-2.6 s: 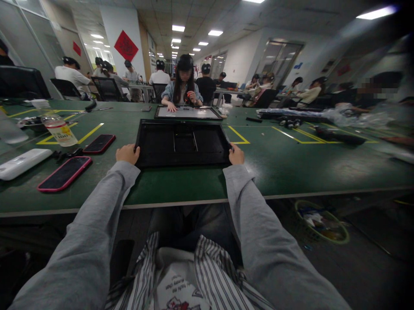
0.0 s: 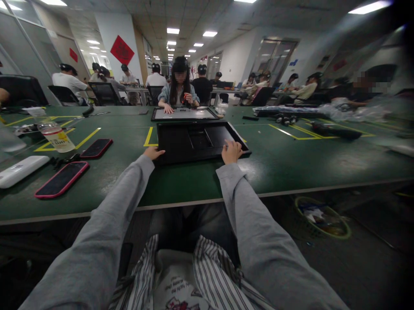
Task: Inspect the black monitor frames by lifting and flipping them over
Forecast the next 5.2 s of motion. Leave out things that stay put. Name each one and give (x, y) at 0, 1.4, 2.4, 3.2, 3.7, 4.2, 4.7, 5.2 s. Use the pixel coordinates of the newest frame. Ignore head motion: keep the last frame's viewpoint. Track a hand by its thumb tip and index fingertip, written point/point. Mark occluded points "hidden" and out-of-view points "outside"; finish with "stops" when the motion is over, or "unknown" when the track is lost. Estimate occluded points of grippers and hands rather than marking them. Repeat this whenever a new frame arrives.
black monitor bezel frame: (201, 141) (180, 144) (179, 140) (179, 138) (179, 138) (181, 120) (181, 138) (181, 138)
black monitor back panel: (201, 142) (182, 145) (181, 143) (181, 145) stops
left hand: (167, 151)/(163, 153) (136, 154)/(133, 151) (139, 148)/(136, 146) (140, 146)/(138, 142) (140, 146)/(139, 142) (136, 137)/(132, 128) (141, 145)/(140, 140) (141, 146)/(139, 141)
right hand: (226, 147)/(225, 141) (226, 150)/(227, 144) (223, 145)/(224, 139) (222, 143)/(223, 137) (221, 142)/(222, 136) (226, 133)/(232, 122) (222, 143)/(222, 137) (221, 143)/(223, 137)

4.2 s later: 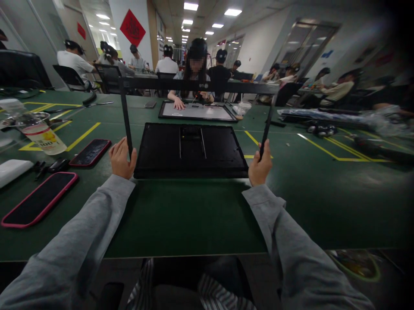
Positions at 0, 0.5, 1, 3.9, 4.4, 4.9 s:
black monitor bezel frame: (196, 131) (192, 149) (192, 150) (189, 161) stops
left hand: (135, 150)/(130, 137) (142, 156)/(141, 149) (142, 157)/(140, 150) (132, 170)/(131, 159) stops
right hand: (256, 153)/(267, 138) (244, 161)/(245, 151) (243, 161)/(245, 152) unknown

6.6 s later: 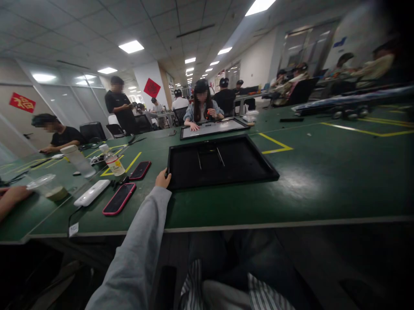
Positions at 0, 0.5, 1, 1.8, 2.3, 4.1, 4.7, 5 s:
black monitor bezel frame: (215, 162) (214, 163) (212, 163) (208, 154) (208, 155) (218, 160) (211, 163) (211, 162)

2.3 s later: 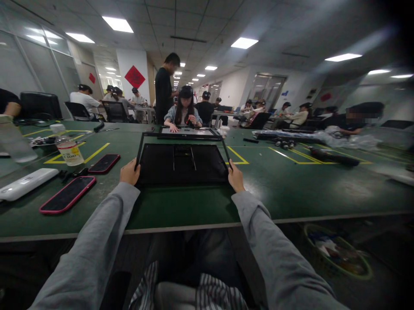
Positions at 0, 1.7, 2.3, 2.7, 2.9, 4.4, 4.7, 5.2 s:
black monitor bezel frame: (184, 157) (192, 163) (185, 165) (186, 164) (188, 146) (184, 164) stops
right hand: (230, 168)/(230, 159) (236, 171)/(237, 164) (230, 171)/(229, 164) (231, 170)/(229, 163) (240, 164)/(242, 152) (229, 170)/(229, 163) (228, 171)/(230, 164) (227, 171)/(226, 163)

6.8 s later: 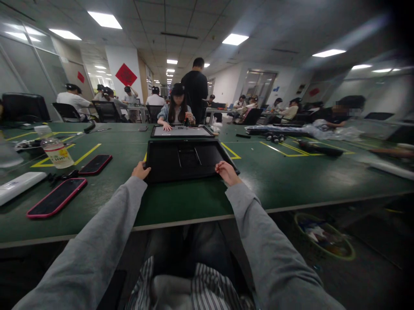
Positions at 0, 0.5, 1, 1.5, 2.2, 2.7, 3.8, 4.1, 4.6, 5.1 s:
black monitor bezel frame: (188, 160) (173, 163) (174, 163) (177, 162) (175, 153) (176, 162) stops
black monitor back panel: (188, 161) (174, 163) stops
left hand: (149, 168)/(145, 163) (129, 169)/(125, 165) (130, 169)/(126, 165) (131, 170)/(127, 166) (126, 162)/(123, 153) (130, 169)/(128, 164) stops
right hand: (219, 167)/(221, 165) (219, 166)/(222, 166) (220, 165)/(222, 164) (219, 167)/(219, 162) (222, 163)/(223, 152) (219, 168)/(218, 159) stops

